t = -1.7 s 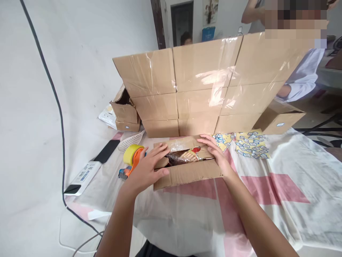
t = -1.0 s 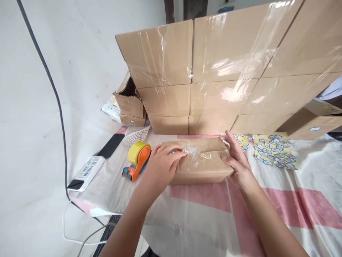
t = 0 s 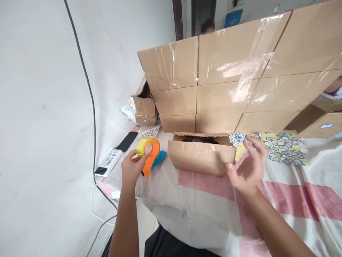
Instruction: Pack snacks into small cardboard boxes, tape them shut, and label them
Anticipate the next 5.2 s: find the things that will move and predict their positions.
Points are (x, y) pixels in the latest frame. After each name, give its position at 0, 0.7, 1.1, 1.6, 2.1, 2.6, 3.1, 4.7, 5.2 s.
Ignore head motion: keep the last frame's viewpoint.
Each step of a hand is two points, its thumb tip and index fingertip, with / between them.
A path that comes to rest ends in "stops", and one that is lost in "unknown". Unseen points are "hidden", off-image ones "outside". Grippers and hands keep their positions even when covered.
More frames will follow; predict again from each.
orange tape dispenser with yellow roll: (149, 154) (170, 182) (163, 179) (160, 185) (162, 179) (162, 184) stops
left hand: (149, 154)/(143, 151) (164, 188)/(158, 183) (156, 221)/(146, 211) (149, 218)/(152, 217) (155, 211)/(156, 205) (156, 211)/(159, 206) (150, 211)/(166, 214) unknown
right hand: (223, 162)/(241, 145) (173, 188)/(168, 172) (168, 164)/(156, 179) (168, 167)/(155, 182) (172, 167)/(159, 187) (172, 172)/(159, 193) (171, 173)/(157, 191) (172, 170)/(159, 189) (174, 170)/(160, 186)

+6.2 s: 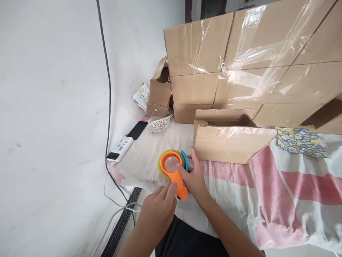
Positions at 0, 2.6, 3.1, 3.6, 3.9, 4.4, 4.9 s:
orange tape dispenser with yellow roll: (174, 170) hidden (177, 153) (179, 153) (180, 152) (182, 150) (179, 155)
strip of clear tape: hidden (172, 171) (177, 169) (177, 172) (175, 173) (173, 179) (173, 185)
left hand: (171, 192)/(179, 189) (173, 167)/(171, 179) (180, 170)/(176, 181) (175, 172)/(172, 180) (174, 173)/(172, 180) (171, 177)/(167, 190) (168, 188)/(162, 206)

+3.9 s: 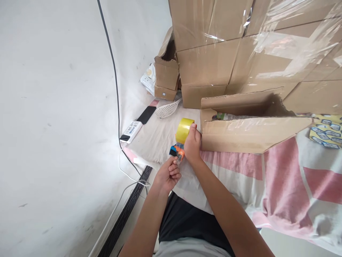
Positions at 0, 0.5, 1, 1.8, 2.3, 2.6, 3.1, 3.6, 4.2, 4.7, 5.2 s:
orange tape dispenser with yellow roll: (182, 138) (186, 137) (183, 142) (180, 146) (180, 146) (182, 145) (184, 146) (181, 142) (175, 118) (177, 120) (177, 120)
strip of clear tape: (178, 157) (175, 162) (174, 167) (174, 175) (168, 174) (177, 171) (183, 170) (176, 164) (168, 162) (197, 159) (296, 127)
left hand: (177, 157)/(174, 163) (173, 160)/(169, 171) (169, 169)/(164, 183) (169, 182)/(168, 195) (159, 170)/(163, 176) (179, 169)/(178, 176) (181, 169)/(184, 173) (172, 161)/(174, 165) (165, 159)/(167, 159) (194, 160)/(197, 159) (217, 130)/(204, 115)
right hand: (194, 123)/(185, 130) (197, 123)/(188, 129) (193, 123)/(186, 131) (186, 123)/(183, 134) (184, 123)/(182, 136) (187, 122)/(182, 133) (188, 123)/(184, 130) (187, 122)/(182, 128) (174, 111)/(178, 119) (202, 149)/(204, 159) outside/(337, 120)

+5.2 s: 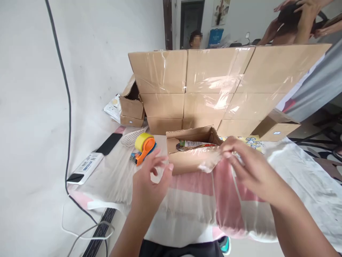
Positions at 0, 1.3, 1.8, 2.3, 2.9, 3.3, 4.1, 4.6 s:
small cardboard box filled with snacks: (192, 151) (193, 149) (193, 148) (192, 146) (192, 147) (194, 145) (192, 147) (192, 147)
strip of clear tape: (209, 162) (222, 137) (192, 141) (189, 141) (190, 144) (195, 138) (192, 141) (192, 141)
left hand: (170, 165)/(161, 151) (195, 142)/(194, 136) (186, 142)/(188, 144) (181, 146)/(188, 145) (182, 147)/(187, 149) (192, 154)/(195, 144) (196, 157)/(199, 148) (196, 157)/(198, 148)
right hand: (224, 153)/(223, 157) (229, 123)/(231, 131) (192, 135)/(200, 139) (193, 136)/(199, 138) (194, 131)/(200, 123) (231, 131)/(229, 136) (241, 156)/(234, 156) (241, 156)/(234, 155)

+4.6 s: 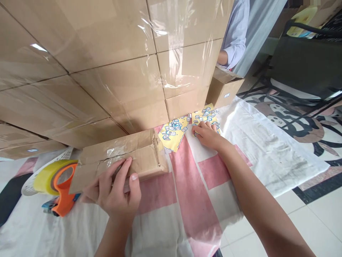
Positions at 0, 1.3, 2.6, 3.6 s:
small blue-and-white label sticker: (194, 133) (172, 150) (157, 159) hidden
left hand: (132, 174)/(131, 159) (123, 173)/(126, 161) (116, 173)/(121, 161) (114, 185)/(123, 169)
right hand: (200, 134)/(194, 136) (176, 150)/(170, 151) (157, 162)/(161, 146) (144, 202)/(157, 141)

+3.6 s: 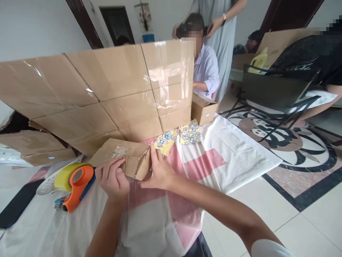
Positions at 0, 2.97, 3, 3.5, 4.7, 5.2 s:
small cardboard box filled with snacks: (122, 159) (41, 140) stops
small cardboard box with torn flaps: (40, 146) (49, 201) (76, 194) (137, 175) (144, 165) (142, 172)
left hand: (120, 170)/(125, 160) outside outside (77, 197)/(80, 181) (104, 167)/(101, 172) (113, 155)/(114, 151)
right hand: (139, 189)/(150, 142) (163, 180)/(164, 153) (158, 183)/(160, 152) (143, 180)/(152, 146) (148, 171)/(152, 144) (147, 176)/(149, 147)

